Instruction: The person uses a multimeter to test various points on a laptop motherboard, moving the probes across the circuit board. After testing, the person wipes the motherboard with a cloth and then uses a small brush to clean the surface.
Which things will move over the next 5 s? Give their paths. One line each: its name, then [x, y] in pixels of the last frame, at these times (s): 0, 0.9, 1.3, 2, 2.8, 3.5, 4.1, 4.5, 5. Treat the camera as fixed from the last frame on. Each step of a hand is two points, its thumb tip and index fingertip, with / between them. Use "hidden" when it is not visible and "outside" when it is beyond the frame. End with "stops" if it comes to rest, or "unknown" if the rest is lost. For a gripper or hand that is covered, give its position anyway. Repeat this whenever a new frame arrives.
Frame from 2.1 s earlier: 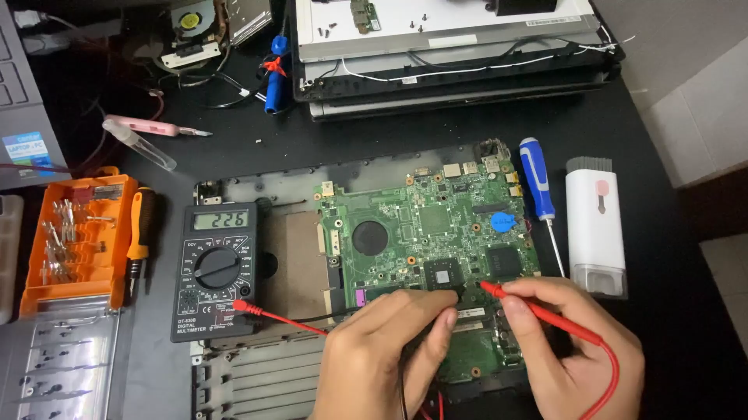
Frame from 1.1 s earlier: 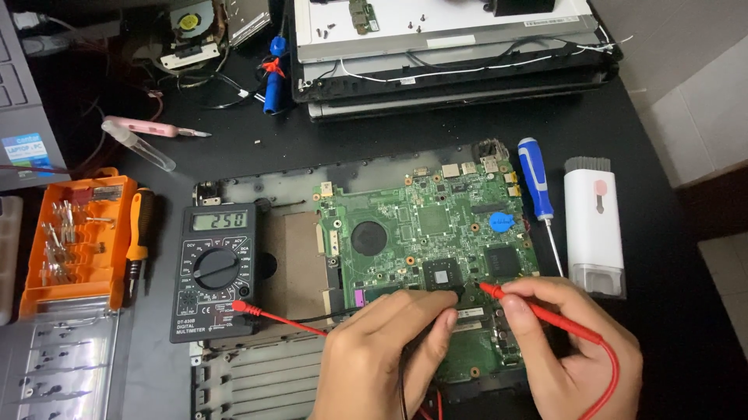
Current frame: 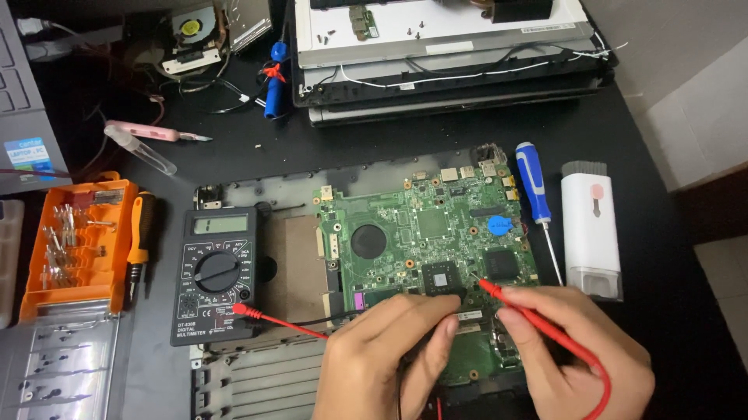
red multimeter probe: [532, 316] [444, 332] [428, 314] [425, 311] [425, 309] [436, 317] [505, 310] [485, 216] [476, 225]
black multimeter probe: [424, 338] [399, 342] [391, 319] [402, 316] [404, 310] [405, 322] [381, 304] [362, 242] [379, 240]
left hand: [453, 321]/[459, 306] [445, 324]/[457, 276] [442, 327]/[438, 280] [434, 316]/[439, 288] [435, 316]/[440, 288] [447, 329]/[449, 300] [402, 307]/[427, 267] [385, 240]/[380, 237] [396, 242]/[399, 216]
right hand: [497, 302]/[500, 297] [452, 313]/[440, 299] [472, 331]/[429, 300] [525, 229]/[521, 195] [531, 226]/[524, 201] [453, 316]/[452, 307] [471, 310]/[480, 281] [462, 221]/[455, 202] [456, 222]/[448, 214]

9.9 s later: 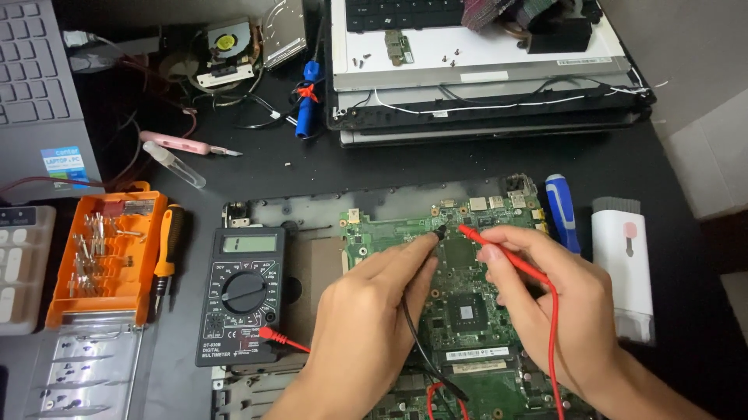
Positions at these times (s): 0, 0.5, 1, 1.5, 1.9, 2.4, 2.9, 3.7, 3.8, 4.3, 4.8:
red multimeter probe: [505, 252] [507, 251] [508, 251] [508, 251] [521, 257] stops
black multimeter probe: [418, 266] [418, 265] [419, 264] [419, 264] [423, 269] [429, 278] [433, 279] [431, 272] stops
left hand: [429, 268]/[435, 243] [428, 267]/[431, 241] [429, 269]/[433, 241] [429, 268]/[434, 243] [433, 272]/[439, 245] [441, 277]/[448, 253] stops
right hand: [491, 256]/[482, 239] [491, 256]/[484, 235] [493, 256]/[485, 238] [493, 255]/[486, 237] [498, 254]/[496, 241] [499, 254]/[498, 247] [501, 254]/[496, 245] stops

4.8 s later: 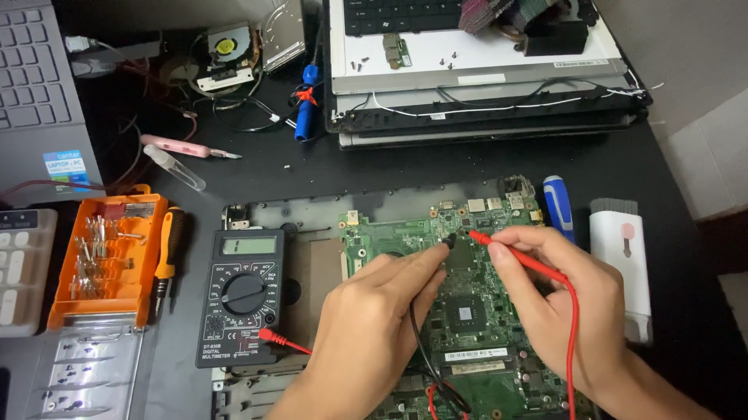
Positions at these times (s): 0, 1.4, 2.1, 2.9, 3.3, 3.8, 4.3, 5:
red multimeter probe: [519, 255] [492, 262] [488, 260] [488, 261] [502, 270] [492, 310] [455, 328] [455, 326]
black multimeter probe: [430, 274] [412, 268] [411, 266] [410, 267] [384, 268] [354, 353] [358, 356] [360, 358]
left hand: [436, 278]/[444, 252] [422, 267]/[424, 240] [421, 268]/[422, 241] [420, 268]/[424, 241] [403, 261]/[409, 244] [367, 345]/[378, 332] [365, 349]/[375, 344] [368, 350]/[375, 342]
right hand: [497, 254]/[492, 242] [473, 270]/[462, 238] [473, 269]/[459, 238] [472, 271]/[459, 235] [478, 267]/[469, 247] [463, 308]/[462, 297] [429, 335]/[420, 310] [430, 335]/[422, 313]

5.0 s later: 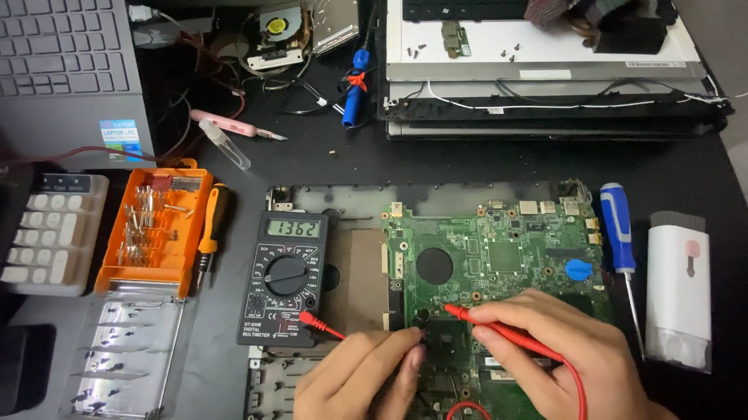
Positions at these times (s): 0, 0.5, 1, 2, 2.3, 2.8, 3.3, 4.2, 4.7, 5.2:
black multimeter probe: [406, 352] [404, 354] [402, 354] [391, 360] stops
right hand: [476, 336]/[470, 313] [477, 336]/[472, 316] [476, 335]/[468, 314] [475, 336]/[470, 321] [472, 339]/[469, 316] [487, 326]/[478, 315] [481, 330]/[471, 316] [481, 332]/[469, 315] [476, 342]/[465, 313] [482, 332]/[463, 312]

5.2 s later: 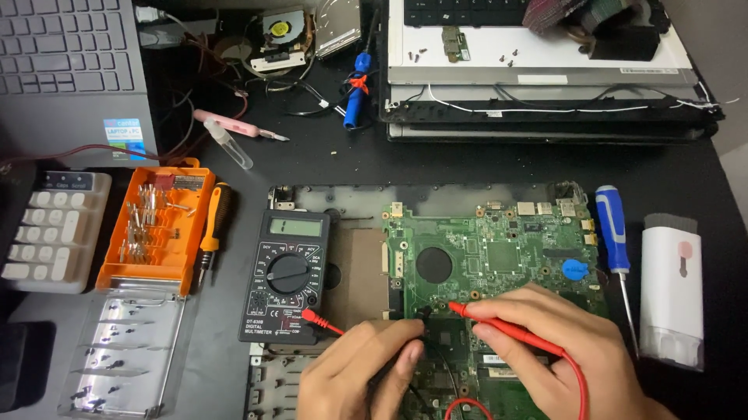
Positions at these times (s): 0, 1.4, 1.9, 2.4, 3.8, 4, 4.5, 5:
red multimeter probe: [506, 328] [508, 328] [507, 328] [508, 328] [545, 330] stops
black multimeter probe: [396, 355] [396, 356] [396, 357] [396, 356] [452, 344] stops
left hand: [413, 345]/[423, 333] [414, 344]/[423, 334] [414, 344]/[423, 334] [414, 344]/[423, 334] [459, 367]/[463, 360] [463, 369]/[464, 362] stops
right hand: [481, 328]/[462, 309] [482, 327]/[464, 313] [481, 329]/[463, 311] [482, 327]/[466, 311] [513, 317]/[504, 326] stops

